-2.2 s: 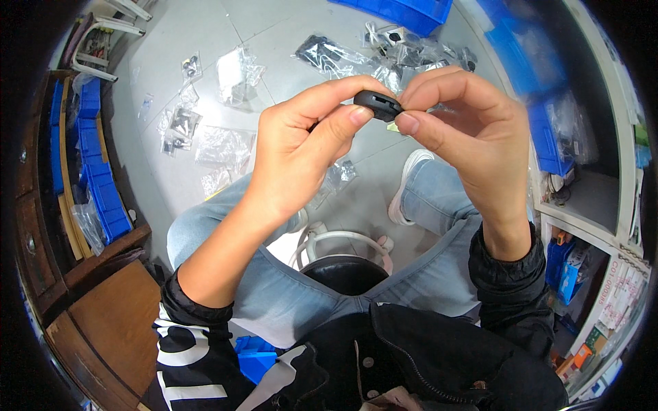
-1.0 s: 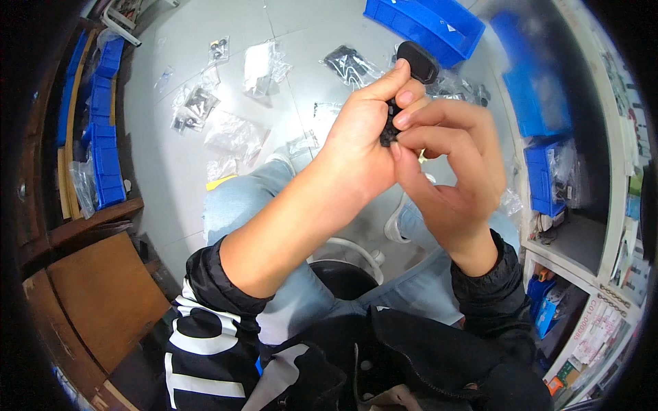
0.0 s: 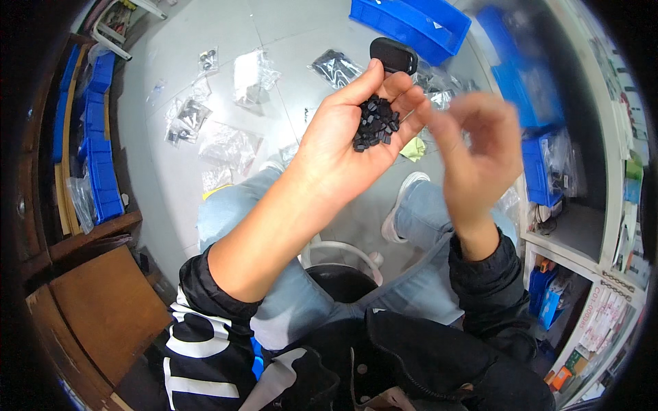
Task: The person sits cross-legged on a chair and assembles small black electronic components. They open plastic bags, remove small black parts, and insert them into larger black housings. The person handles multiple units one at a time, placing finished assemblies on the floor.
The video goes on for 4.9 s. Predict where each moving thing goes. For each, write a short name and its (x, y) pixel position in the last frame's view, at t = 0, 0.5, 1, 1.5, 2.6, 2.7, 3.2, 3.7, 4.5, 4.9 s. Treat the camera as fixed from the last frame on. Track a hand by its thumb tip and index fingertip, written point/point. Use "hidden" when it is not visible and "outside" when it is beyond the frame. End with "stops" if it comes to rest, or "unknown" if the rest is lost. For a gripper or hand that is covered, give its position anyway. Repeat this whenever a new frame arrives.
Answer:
black oval housing: (394, 55) (435, 77) (398, 197) (412, 170) (398, 181) (395, 175) (392, 186) (401, 190) (422, 158) (438, 148)
handful of small black parts: (375, 122) (380, 136) (344, 114) (346, 119) (353, 122) stops
left hand: (366, 57)/(395, 74) (375, 76)/(414, 85) (306, 61)/(368, 18) (317, 65)/(383, 29) (326, 64)/(400, 38) (326, 67)/(399, 40) (327, 68)/(396, 40) stops
right hand: (420, 118)/(448, 102) (448, 86)/(442, 72) (381, 200)/(391, 181) (401, 180)/(400, 154) (395, 191)/(395, 158) (392, 190)/(394, 157) (376, 196)/(377, 175) (389, 203)/(387, 179) (418, 164)/(414, 143) (446, 156)/(446, 131)

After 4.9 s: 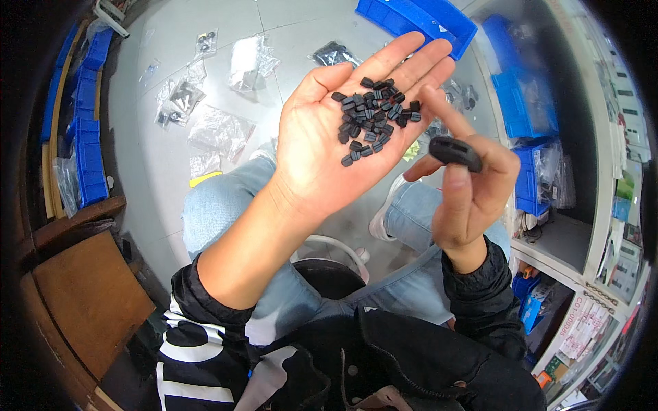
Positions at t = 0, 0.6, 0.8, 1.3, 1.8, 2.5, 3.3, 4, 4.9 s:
black oval housing: (455, 153) (442, 159) (422, 170) (433, 165) (433, 160) (451, 169) (431, 179) (389, 152) (340, 152)
handful of small black parts: (372, 116) (384, 126) (379, 128) (377, 127) (382, 129) (373, 117) (372, 113) hidden hidden
left hand: (347, 61)/(419, 36) (361, 64)/(438, 54) (362, 65)/(438, 53) (358, 63)/(433, 49) (364, 63)/(439, 54) (335, 58)/(413, 29) (341, 58)/(416, 38) (199, 59)/(187, 97) (260, 130)/(259, 146)
right hand: (464, 162)/(465, 137) (427, 166)/(430, 142) (405, 175)/(414, 150) (416, 171)/(420, 148) (413, 168)/(423, 143) (442, 188)/(440, 153) (425, 191)/(424, 157) (397, 150)/(389, 145) (331, 163)/(333, 163)

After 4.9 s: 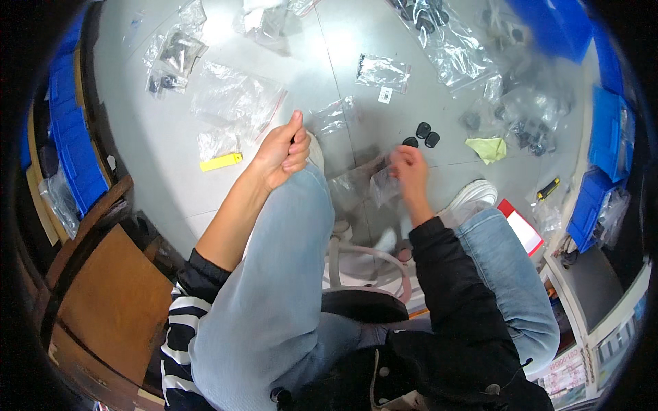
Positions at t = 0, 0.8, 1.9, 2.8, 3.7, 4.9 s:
handful of small black parts: hidden hidden (410, 163) (388, 136) (325, 99) (322, 45)
small clear zip bag: (331, 116) (331, 116) (362, 112) (362, 108) (325, 102) (325, 49)
left hand: (294, 110)/(293, 139) (367, 140)/(360, 142) (361, 130)/(365, 94) (377, 140)/(393, 110) (329, 110)/(324, 76) (335, 57)/(320, 24)
right hand: (394, 152)/(396, 149) (361, 108)/(331, 103) (423, 138)/(410, 144) (399, 124)/(386, 120) (354, 158)/(356, 148) (417, 160)/(419, 159)

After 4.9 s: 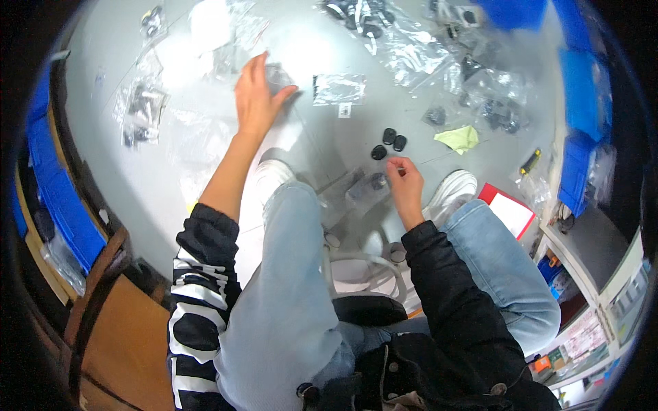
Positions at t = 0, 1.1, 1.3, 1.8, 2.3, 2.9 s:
handful of small black parts: (273, 75) (269, 97) stops
clear bag with a few dark parts: (367, 191) (374, 192) (376, 186) (420, 198) (425, 173) (425, 173)
clear bag of black components: (337, 196) (337, 196) (337, 196) (345, 186) (323, 185) (323, 171)
left hand: (288, 84)/(267, 55) (332, 286)/(329, 265) (324, 270)/(322, 252) (322, 200)/(317, 185) (318, 171)/(319, 164) (331, 149)/(322, 131)
right hand: (389, 166)/(390, 164) (365, 190)/(358, 192) (370, 183)/(363, 185) (418, 196)/(409, 198) (415, 186)/(418, 183) (407, 174)/(408, 178)

